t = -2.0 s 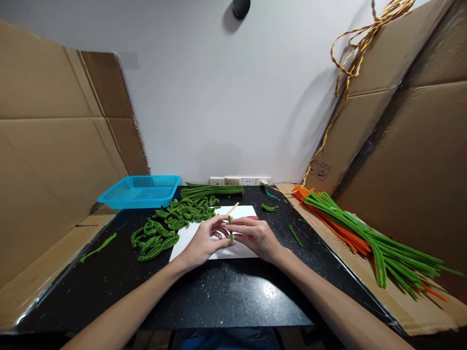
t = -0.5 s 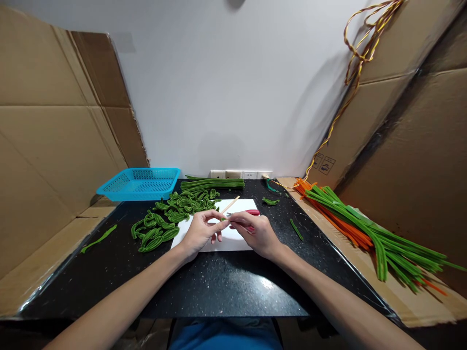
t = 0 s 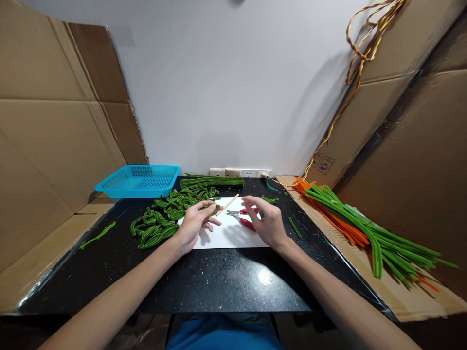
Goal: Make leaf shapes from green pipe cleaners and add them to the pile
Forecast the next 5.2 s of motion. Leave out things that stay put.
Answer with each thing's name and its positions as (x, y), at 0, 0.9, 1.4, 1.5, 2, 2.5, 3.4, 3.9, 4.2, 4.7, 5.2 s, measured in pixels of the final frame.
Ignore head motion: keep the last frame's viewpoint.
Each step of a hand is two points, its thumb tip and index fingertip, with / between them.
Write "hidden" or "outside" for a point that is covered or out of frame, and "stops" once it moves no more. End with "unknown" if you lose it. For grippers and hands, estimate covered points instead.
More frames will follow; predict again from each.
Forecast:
green pipe cleaner leaf: (217, 208) (216, 209) (227, 217) (228, 216) (229, 220) (229, 218) (229, 222) (229, 220) stops
left hand: (218, 204)/(215, 205) (224, 213)/(222, 213) (233, 220)/(229, 227) (231, 219)/(226, 222) (231, 220)/(224, 228) (234, 219)/(228, 226) (234, 221)/(227, 228) (233, 223)/(229, 223) (228, 223)/(230, 223) (229, 214)/(226, 218) (231, 218)/(228, 224)
right hand: (247, 206)/(242, 201) (237, 217)/(230, 213) (235, 221)/(228, 218) (235, 220)/(231, 221) (234, 221)/(230, 217) (234, 222)/(228, 223) (239, 223)/(230, 222) (234, 221)/(232, 223) (228, 218)/(232, 229) (231, 217)/(231, 219) (231, 220)/(229, 218)

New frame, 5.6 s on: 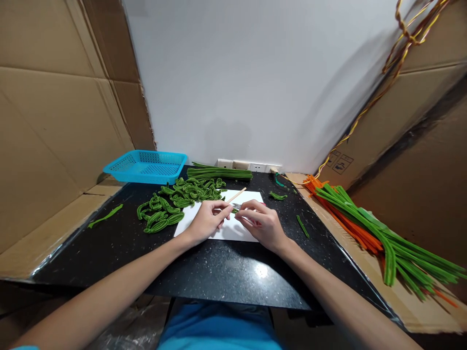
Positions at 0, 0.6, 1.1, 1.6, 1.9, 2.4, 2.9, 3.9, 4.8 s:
left hand: (238, 207)/(231, 218) (238, 207)/(231, 218) (237, 212)/(231, 220) (232, 213)/(235, 215) (229, 219)/(235, 219) (239, 214)/(233, 219) (241, 215)/(236, 219) (238, 217)/(232, 224) (228, 221)/(235, 222)
right hand: (238, 216)/(235, 217) (240, 214)/(236, 210) (237, 214)/(237, 213) (230, 211)/(235, 220) (235, 213)/(239, 221) (244, 216)/(237, 215) (247, 215)/(237, 213) (244, 223)/(235, 221) (234, 215)/(238, 226)

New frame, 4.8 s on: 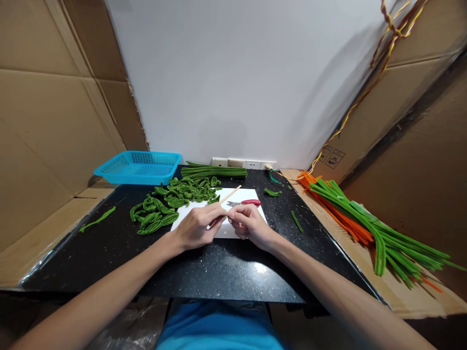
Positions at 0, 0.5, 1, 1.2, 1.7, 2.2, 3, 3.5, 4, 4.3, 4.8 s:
left hand: (222, 219)/(229, 220) (229, 212)/(227, 218) (229, 214)/(224, 222) (231, 215)/(225, 225) (232, 214)/(228, 222) (222, 218)/(225, 222) (231, 219)/(227, 227) (223, 221)/(224, 225) (231, 216)/(231, 224) (231, 219)/(228, 227) (232, 222)/(225, 228)
right hand: (227, 213)/(232, 223) (230, 211)/(227, 212) (239, 216)/(228, 215) (238, 217)/(227, 216) (233, 214)/(230, 217) (225, 213)/(234, 223) (233, 220)/(233, 223) (228, 215)/(231, 223) (236, 218)/(235, 217) (234, 220)/(235, 225) (234, 224)/(239, 232)

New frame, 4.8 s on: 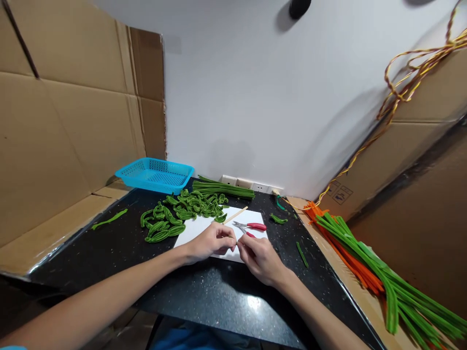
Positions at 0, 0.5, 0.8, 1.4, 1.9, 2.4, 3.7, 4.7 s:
green pipe cleaner leaf: (236, 243) (238, 238) (240, 244) (239, 235) (239, 239) (239, 234) (238, 240) (238, 233)
left hand: (240, 244)/(232, 249) (242, 237)/(238, 245) (234, 249)/(238, 255) (241, 231)/(236, 243) (243, 236)/(235, 244) (240, 236)/(239, 243) (241, 239)/(232, 248) (239, 225)/(234, 238)
right hand: (240, 246)/(244, 256) (238, 232)/(246, 246) (239, 239)/(249, 251) (241, 234)/(244, 245) (241, 240)/(240, 248) (240, 232)/(242, 245) (239, 239)/(248, 250) (243, 231)/(242, 239)

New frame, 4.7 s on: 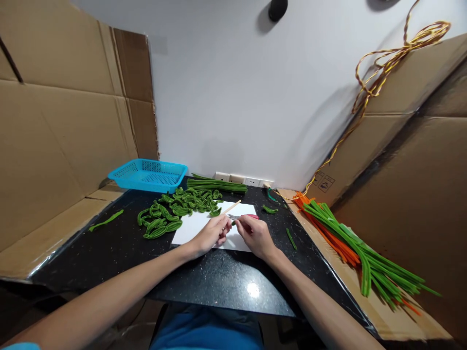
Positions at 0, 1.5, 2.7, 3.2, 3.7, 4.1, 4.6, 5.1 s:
green pipe cleaner leaf: (233, 224) (233, 224) (234, 228) (231, 231) (234, 225) (236, 223) (214, 205) hidden
left hand: (233, 216)/(229, 229) (235, 228)/(232, 235) (232, 225)/(226, 237) (231, 230)/(223, 245) (232, 226)/(235, 223) (232, 223)/(236, 224) (214, 207)/(212, 203) (205, 195)/(201, 188)
right hand: (236, 222)/(237, 229) (235, 224)/(230, 220) (236, 229)/(237, 235) (234, 231)/(236, 236) (238, 226)/(242, 235) (240, 214)/(241, 231) (242, 214)/(243, 217) (232, 226)/(235, 216)

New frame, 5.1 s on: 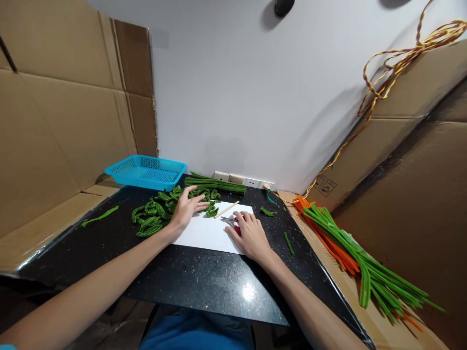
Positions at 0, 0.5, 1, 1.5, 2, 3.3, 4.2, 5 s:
left hand: (202, 194)/(198, 186) (196, 195)/(202, 196) (210, 212)/(219, 213) (222, 225)/(224, 218) (223, 225)/(220, 225) (217, 222)/(217, 227) (213, 222)/(216, 228) (231, 233)/(228, 221)
right hand: (228, 227)/(232, 217) (228, 223)/(233, 216) (232, 225)/(236, 221) (242, 225)/(237, 222) (239, 228)/(234, 225) (230, 229)/(229, 225) (225, 231)/(227, 223) (231, 230)/(233, 226)

